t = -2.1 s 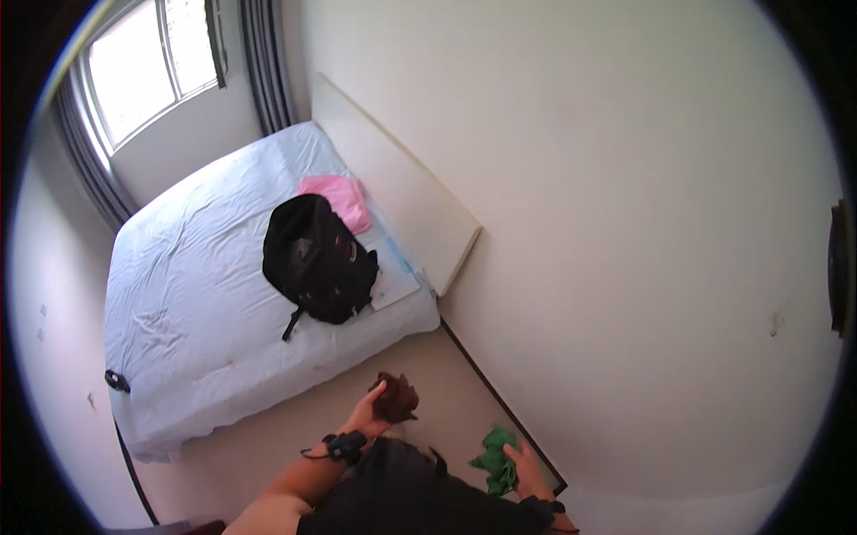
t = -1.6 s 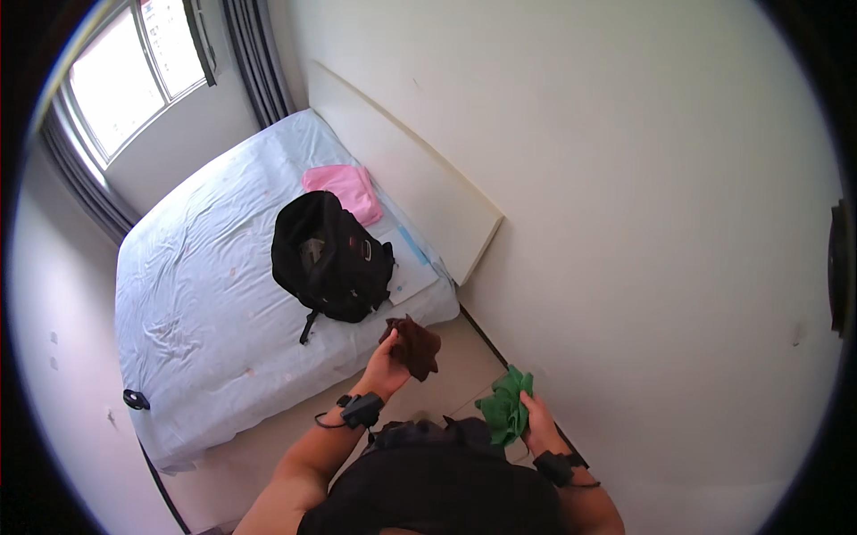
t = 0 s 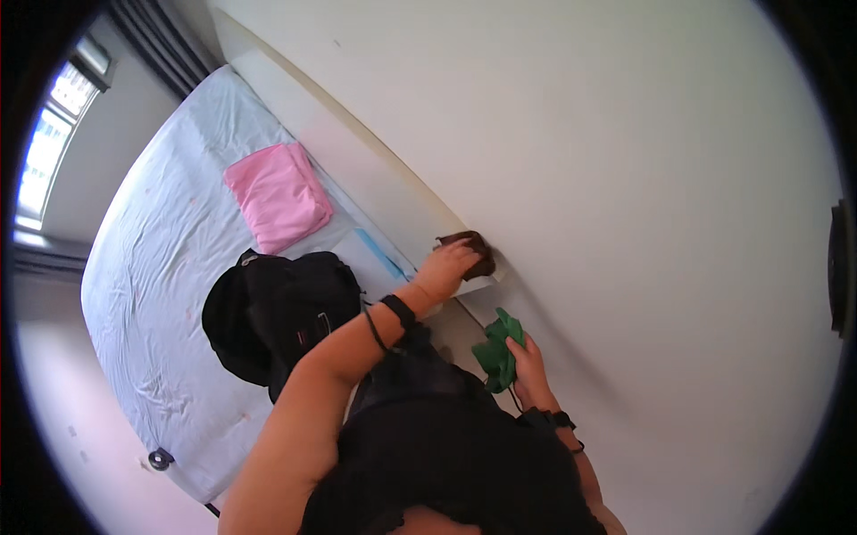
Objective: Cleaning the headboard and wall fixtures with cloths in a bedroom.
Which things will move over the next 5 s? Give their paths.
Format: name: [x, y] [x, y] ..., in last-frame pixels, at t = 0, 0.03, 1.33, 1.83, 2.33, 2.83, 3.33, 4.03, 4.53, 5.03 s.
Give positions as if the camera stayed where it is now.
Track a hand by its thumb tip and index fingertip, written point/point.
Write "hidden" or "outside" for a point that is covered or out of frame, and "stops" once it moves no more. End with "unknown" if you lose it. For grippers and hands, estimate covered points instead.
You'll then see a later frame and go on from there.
brown cloth: [471, 253] [471, 251] [472, 253] [396, 165] [402, 171] [385, 154] [347, 113] [314, 84] [391, 161] [337, 107]
green cloth: [499, 350] [500, 350] [493, 350] [489, 346] [478, 331] [479, 323] [481, 325] [465, 323] stops
left hand: [459, 271]/[479, 258] [456, 268]/[476, 257] [462, 272]/[481, 260] [386, 183]/[399, 168] [388, 190]/[404, 175] [375, 174]/[388, 158] [336, 129]/[349, 114] [310, 95]/[317, 82] [386, 182]/[398, 165] [328, 124]/[338, 108]
right hand: [511, 338]/[509, 329] [511, 338]/[509, 329] [503, 336]/[501, 327] [500, 334]/[500, 323] [489, 318]/[488, 309] [487, 312]/[487, 302] [488, 314]/[489, 305] [472, 314]/[473, 305] [471, 305]/[471, 297] [469, 306]/[470, 300]

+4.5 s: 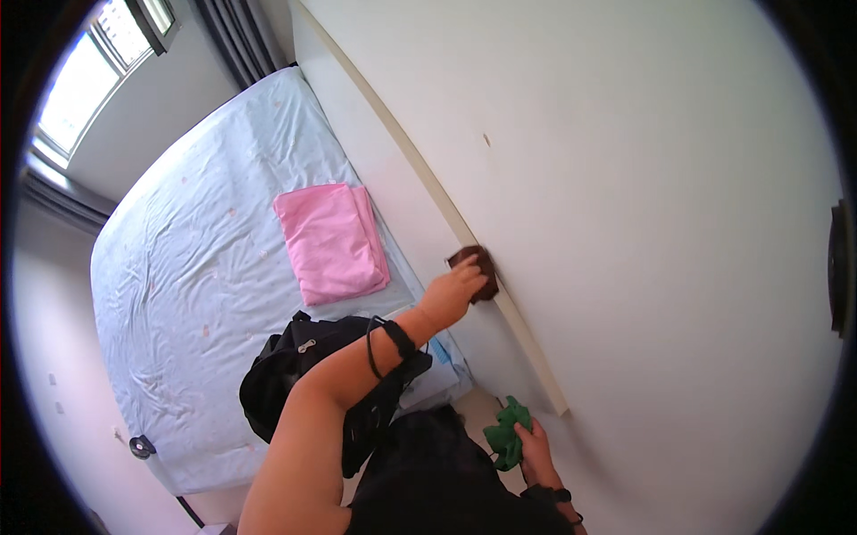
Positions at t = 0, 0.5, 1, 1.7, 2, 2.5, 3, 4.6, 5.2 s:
brown cloth: [477, 272] [426, 186] [394, 133] [417, 168] [464, 242] [482, 290] [541, 392] [485, 261] hidden
green cloth: [508, 433] [504, 429] [501, 427] [493, 426] [492, 422] [518, 442] [537, 466] [534, 394] [497, 324]
left hand: [465, 293]/[483, 280] [412, 203]/[428, 188] [382, 148]/[395, 131] [416, 187]/[421, 173] [458, 264]/[470, 248] [474, 307]/[491, 290] [530, 406]/[548, 395] [467, 281]/[485, 265] [509, 346]/[514, 326]
right hand: [516, 425]/[516, 413] [511, 421]/[512, 413] [513, 415]/[519, 410] [497, 417]/[499, 409] [498, 415]/[498, 403] [528, 437]/[526, 423] [548, 459]/[546, 445] [548, 386]/[543, 369] [516, 307]/[503, 289]

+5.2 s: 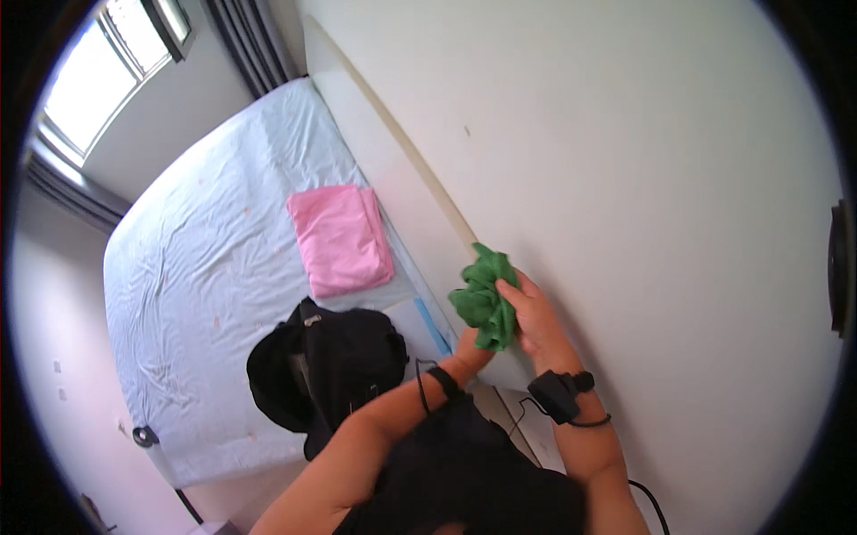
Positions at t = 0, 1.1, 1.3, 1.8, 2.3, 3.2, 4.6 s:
brown cloth: hidden [490, 300] [486, 283] [497, 306] [485, 321] [503, 319] [466, 321]
green cloth: [486, 297] [513, 336] [515, 342] [522, 352] [547, 352] [549, 347] [535, 341]
left hand: [502, 331]/[507, 312] [513, 332]/[522, 313] [492, 304]/[495, 286] [522, 326]/[512, 306] [482, 315]/[476, 310] [510, 318]/[495, 308] [467, 317]/[457, 315]
right hand: [501, 281]/[491, 268] [533, 318]/[524, 305] [533, 325]/[526, 314] [539, 340]/[532, 329] [563, 341]/[558, 325] [565, 337]/[563, 321] [547, 330]/[548, 315]

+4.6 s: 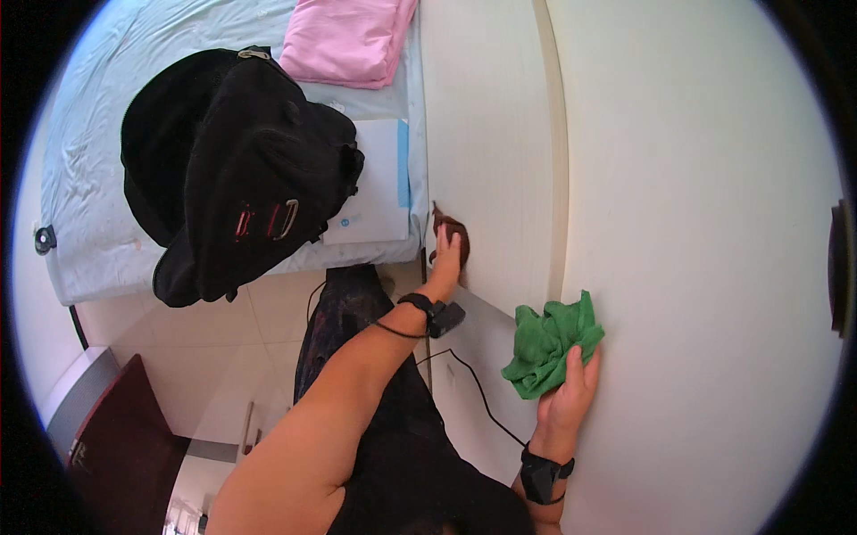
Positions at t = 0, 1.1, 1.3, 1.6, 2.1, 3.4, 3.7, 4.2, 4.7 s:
brown cloth: [451, 238] [481, 229] [533, 240] [521, 228] [489, 195] [538, 158] [500, 137] [481, 172] [493, 101]
green cloth: [552, 345] [558, 343] [575, 332] [567, 324] [556, 328] [566, 307] [559, 269] [561, 275] [561, 258]
left hand: [456, 235]/[443, 224] [491, 237]/[479, 213] [542, 274]/[535, 229] [529, 257]/[524, 216] [497, 196]/[485, 175] [554, 190]/[539, 144] [514, 150]/[500, 121] [484, 168]/[467, 159] [507, 109]/[494, 84]
right hand: [578, 346]/[582, 321] [581, 347]/[585, 322] [599, 340]/[604, 313] [591, 328]/[596, 302] [577, 330]/[579, 307] [591, 314]/[590, 286] [584, 272]/[581, 250] [584, 280]/[584, 255] [587, 265]/[590, 240]

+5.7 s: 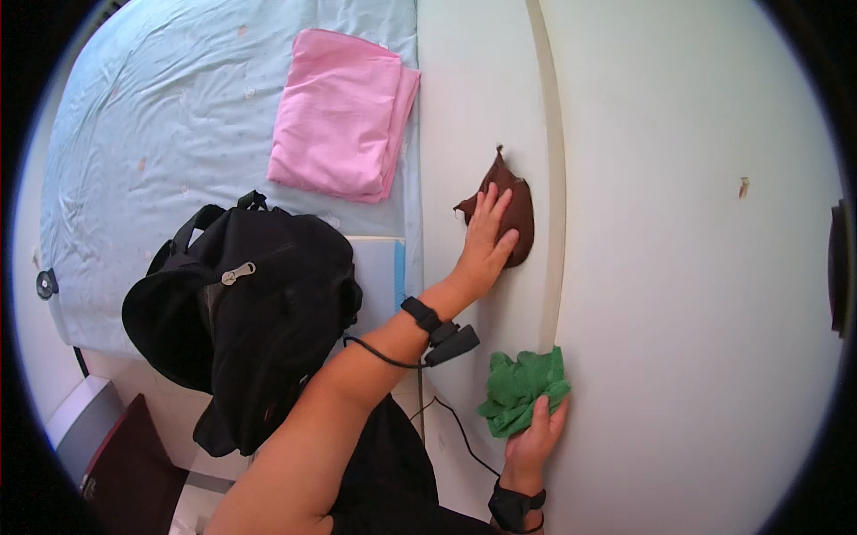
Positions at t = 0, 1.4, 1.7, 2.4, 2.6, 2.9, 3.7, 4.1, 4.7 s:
brown cloth: [502, 211] [461, 159] [430, 188] [518, 120] [494, 126] [458, 140] [512, 94] [449, 121] [517, 73]
left hand: [515, 236]/[508, 195] [476, 164]/[464, 139] [432, 180]/[426, 175] [531, 132]/[520, 97] [505, 131]/[495, 103] [468, 139]/[457, 121] [534, 110]/[520, 75] [458, 117]/[447, 102] [543, 78]/[528, 54]

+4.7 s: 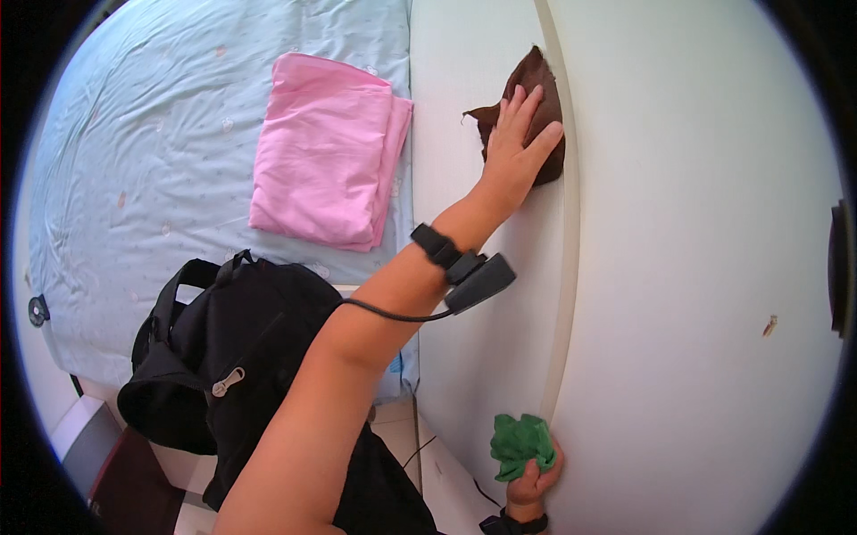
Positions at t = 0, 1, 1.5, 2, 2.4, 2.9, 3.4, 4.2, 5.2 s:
brown cloth: [525, 120] [451, 143] [475, 92] [421, 142] [531, 49] [435, 79] [399, 163] [437, 410] [332, 517]
green cloth: [521, 445] [517, 447] [515, 448] [515, 447] [514, 448] [509, 460] [508, 444] [512, 427] [514, 474]
left hand: [555, 130]/[537, 95] [456, 131]/[450, 121] [487, 91]/[475, 70] [425, 127]/[419, 124] [547, 50]/[535, 24] [443, 68]/[437, 57] [409, 170]/[400, 149] [429, 395]/[447, 389] [299, 506]/[339, 503]
right hand: [531, 461]/[543, 435] [525, 465]/[537, 439] [524, 464]/[534, 439] [525, 460]/[535, 437] [534, 455]/[526, 431] [526, 465]/[512, 448] [519, 460]/[526, 435] [532, 432]/[534, 411] [504, 488]/[517, 476]

